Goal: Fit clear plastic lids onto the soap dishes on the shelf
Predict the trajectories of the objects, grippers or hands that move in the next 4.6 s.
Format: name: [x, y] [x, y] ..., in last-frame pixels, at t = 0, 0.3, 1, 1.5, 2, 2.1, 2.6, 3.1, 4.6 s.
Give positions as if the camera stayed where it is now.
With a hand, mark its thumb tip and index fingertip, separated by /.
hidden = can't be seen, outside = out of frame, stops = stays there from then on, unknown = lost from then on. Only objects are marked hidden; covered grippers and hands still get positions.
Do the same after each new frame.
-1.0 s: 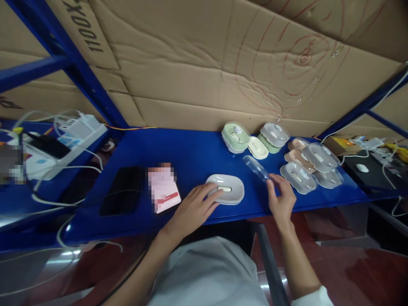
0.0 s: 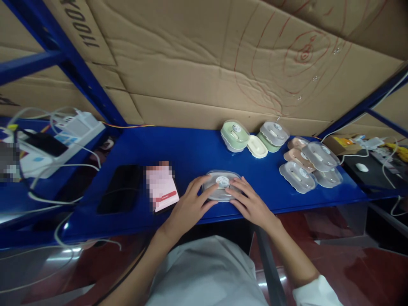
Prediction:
grey soap dish: [222, 189] [220, 188] [222, 181] [199, 156] [188, 151] stops
clear plastic lid: [222, 183] [221, 183] [221, 177] [199, 152] [188, 146] stops
green soap dish with lid: [235, 133] [235, 133] [235, 133] [221, 130] [204, 131] [209, 134] stops
grey soap dish: hidden hidden hidden hidden [237, 136] [237, 136] [239, 151] [216, 178] [218, 181]
cream soap dish tray: [257, 147] [257, 147] [257, 147] [257, 147] [257, 147] [257, 147] [257, 147] [256, 149] [214, 184]
clear plastic lid: hidden hidden hidden hidden hidden hidden [233, 139] [233, 139] [242, 148]
left hand: [215, 200]/[219, 185] [215, 200]/[219, 181] [214, 192]/[215, 179] [193, 162]/[194, 153] [205, 177]/[204, 166] [206, 178]/[205, 167] [217, 188]/[221, 171] [215, 193]/[220, 184] [215, 195]/[217, 182]
right hand: [233, 201]/[226, 188] [233, 202]/[225, 189] [233, 146]/[243, 128] [221, 144]/[230, 121] [204, 137]/[211, 125] [210, 141]/[215, 126] [244, 166]/[240, 159] [255, 163]/[257, 157] [237, 156]/[247, 151]

